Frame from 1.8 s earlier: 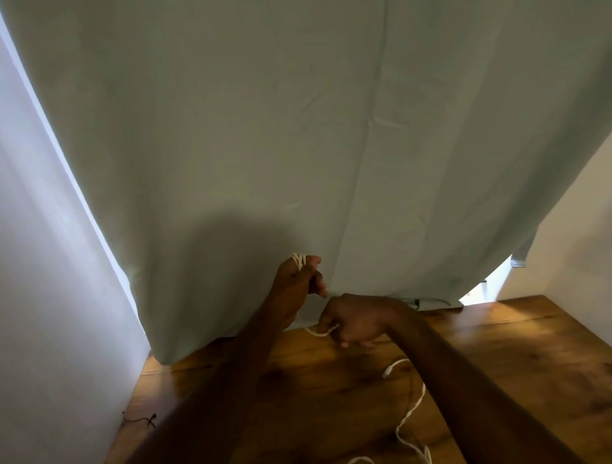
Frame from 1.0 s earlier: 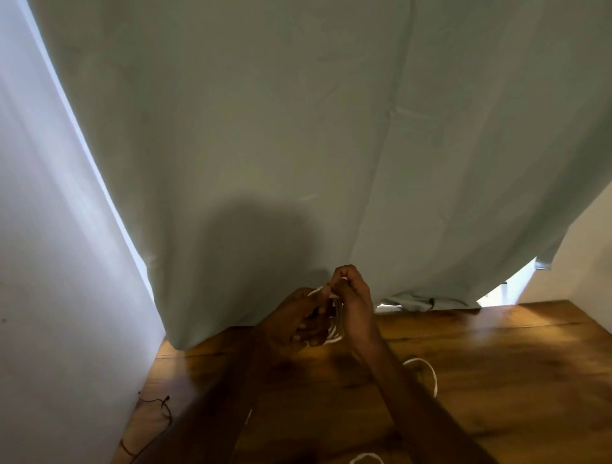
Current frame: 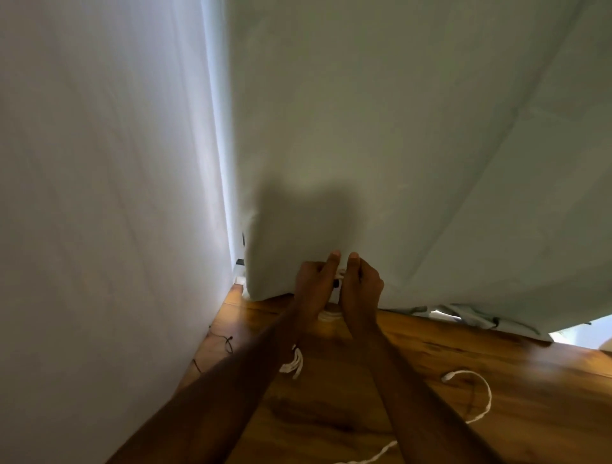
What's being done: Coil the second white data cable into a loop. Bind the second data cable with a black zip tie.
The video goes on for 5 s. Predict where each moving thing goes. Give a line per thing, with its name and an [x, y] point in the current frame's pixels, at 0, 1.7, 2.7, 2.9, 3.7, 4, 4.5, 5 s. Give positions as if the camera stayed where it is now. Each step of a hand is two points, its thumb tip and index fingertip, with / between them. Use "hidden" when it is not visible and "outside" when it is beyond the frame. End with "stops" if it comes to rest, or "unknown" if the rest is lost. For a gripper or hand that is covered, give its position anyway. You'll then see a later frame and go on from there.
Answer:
white data cable with clear plug: [333, 298] [200, 375] [327, 280] [362, 272] [420, 248] [413, 246] [427, 235] [430, 269]
black zip tie: [224, 339] hidden [355, 274] [373, 282] [415, 243] [416, 237] [421, 226] [422, 268]
left hand: [340, 248]/[345, 274] [185, 349]/[193, 364] [309, 249]/[323, 270] [342, 246]/[356, 262] [411, 227]/[413, 242] [411, 227]/[416, 239] [419, 222]/[417, 239] [426, 242]/[433, 253]
right hand: [356, 255]/[345, 277] [227, 353]/[221, 347] [356, 283]/[356, 287] [378, 290]/[381, 297] [420, 274]/[424, 262] [438, 259]/[439, 257] [419, 264]/[423, 251] [460, 228]/[456, 252]

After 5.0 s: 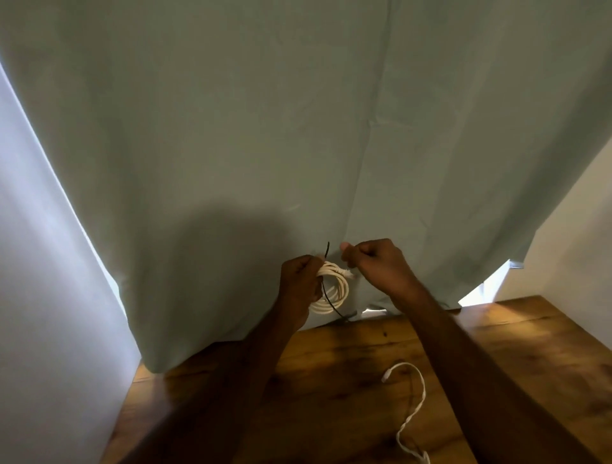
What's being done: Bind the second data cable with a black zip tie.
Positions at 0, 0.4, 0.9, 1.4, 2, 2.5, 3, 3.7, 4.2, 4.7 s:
white data cable with clear plug: [330, 288] [341, 297] [335, 323] [326, 331] [336, 320] [332, 331] stops
black zip tie: [324, 287] [340, 277] [335, 295] [324, 315] [338, 291] [332, 317] [332, 317] [333, 317] [334, 318] [333, 291]
left hand: [320, 261]/[328, 271] [337, 268]/[343, 281] [330, 295]/[330, 309] [324, 303]/[320, 310] [328, 280]/[339, 291] [329, 295]/[338, 302] [334, 291]/[342, 295] [334, 292]/[342, 298] [334, 296]/[342, 305] [331, 303]/[326, 286]
right hand: [343, 243]/[347, 266] [348, 246]/[347, 250] [343, 273]/[337, 269] [326, 330]/[328, 338] [350, 272]/[347, 270] [343, 278]/[334, 267] [339, 286]/[337, 278] [339, 286]/[334, 276] [339, 284]/[334, 280] [340, 259]/[338, 265]

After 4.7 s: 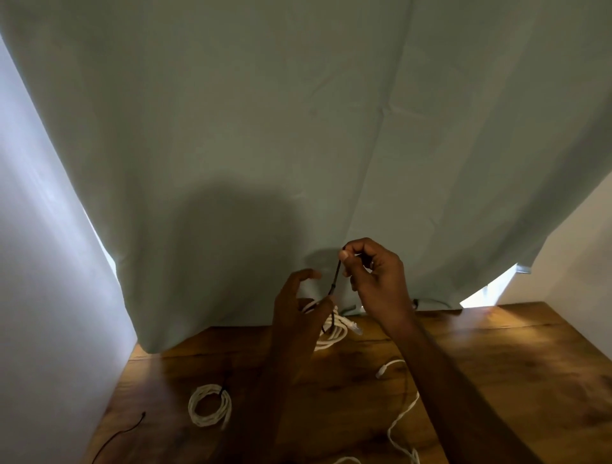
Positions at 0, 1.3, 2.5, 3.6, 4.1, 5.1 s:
white data cable with clear plug: [330, 326] [330, 347] [318, 299] [331, 303] [335, 304] [337, 304]
black zip tie: [334, 284] [348, 284] [332, 256] [328, 278] [334, 282] [347, 266]
left hand: [331, 297]/[327, 279] [328, 320]/[327, 333] [314, 259]/[315, 280] [335, 253]/[338, 289] [341, 268]/[343, 283] [338, 271]/[344, 274]
right hand: [344, 252]/[342, 258] [377, 226]/[372, 229] [345, 288]/[350, 270] [336, 285]/[333, 288] [351, 287]/[349, 278] [360, 239]/[359, 248]

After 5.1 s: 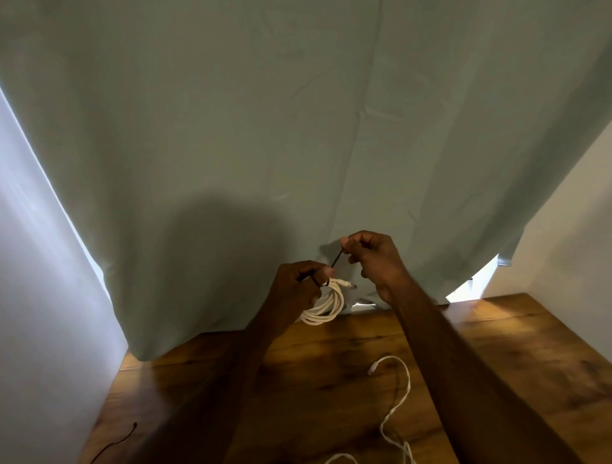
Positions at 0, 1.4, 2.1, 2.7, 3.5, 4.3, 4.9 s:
white data cable with clear plug: [324, 302] [326, 299] [323, 308] [318, 308] [308, 290] [308, 277] [325, 280]
black zip tie: [333, 265] [323, 259] [343, 265] [327, 264] [315, 267] [307, 259] [325, 260]
left hand: [324, 271]/[330, 273] [332, 283]/[328, 272] [326, 288]/[332, 279] [316, 291]/[323, 285] [308, 271]/[321, 266] [313, 262]/[313, 249] [328, 263]/[332, 248]
right hand: [344, 239]/[344, 247] [333, 264]/[334, 266] [365, 227]/[363, 235] [335, 222]/[335, 229] [322, 259]/[319, 271] [334, 255]/[341, 263] [329, 280]/[317, 277]

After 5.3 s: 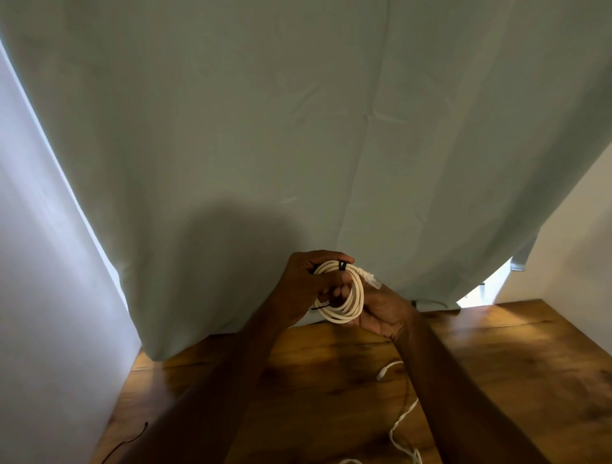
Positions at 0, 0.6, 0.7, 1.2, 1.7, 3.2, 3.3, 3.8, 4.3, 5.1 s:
white data cable with clear plug: [339, 292] [333, 296] [331, 296] [332, 294] [331, 293] [331, 298] [330, 299] [334, 302] [333, 301] [338, 317]
black zip tie: [341, 267] [343, 266] [343, 266] [339, 265] [337, 264] [335, 271] [336, 271] [338, 275] [338, 273] [347, 295]
left hand: [343, 273]/[348, 257] [339, 278]/[342, 265] [338, 277]/[340, 264] [336, 275]/[343, 268] [334, 273]/[339, 267] [334, 277]/[338, 271] [334, 278]/[338, 273] [340, 282]/[344, 277] [340, 281]/[343, 273] [350, 301]/[350, 290]
right hand: [337, 290]/[324, 282] [350, 261]/[347, 262] [349, 261]/[353, 258] [353, 258]/[349, 246] [353, 264]/[344, 253] [350, 269]/[338, 268] [346, 273]/[339, 266] [344, 272]/[334, 269] [343, 271]/[338, 263] [317, 274]/[314, 276]

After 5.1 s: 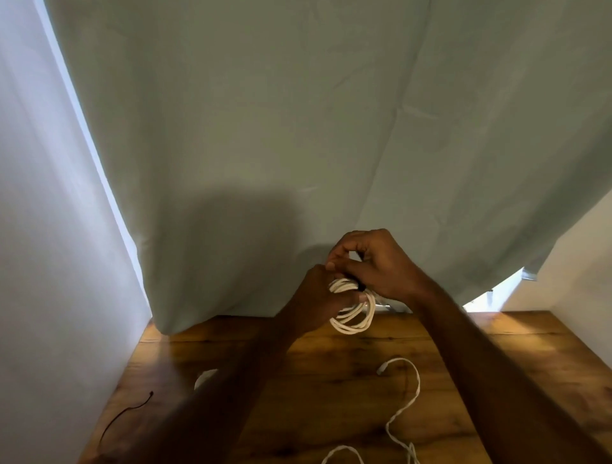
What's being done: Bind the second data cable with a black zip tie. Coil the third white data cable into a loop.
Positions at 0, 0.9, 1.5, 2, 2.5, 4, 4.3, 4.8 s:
white data cable with clear plug: [352, 306] [282, 321] [247, 380] [230, 393] [236, 395] hidden hidden hidden
black zip tie: [361, 286] [284, 297] [250, 361] [238, 372] hidden hidden hidden hidden
twisted white data cable: [389, 424] [389, 424] [389, 424] [389, 424] [389, 424] [346, 392] [349, 293] [392, 227]
small tied white cable coil: [206, 381] [206, 381] [195, 390] [187, 397] [187, 385] [199, 381] hidden hidden
left hand: [362, 293]/[363, 282] [290, 313]/[289, 312] [225, 374]/[223, 373] [213, 383]/[217, 378] [253, 370]/[250, 367] [361, 319]/[357, 326] [363, 261]/[349, 249] [455, 217]/[469, 252]
right hand: [332, 263]/[330, 265] [288, 313]/[289, 302] [256, 365]/[255, 365] [235, 378]/[244, 375] [267, 368]/[268, 370] [416, 292]/[416, 296] [462, 235]/[462, 253] [467, 187]/[469, 203]

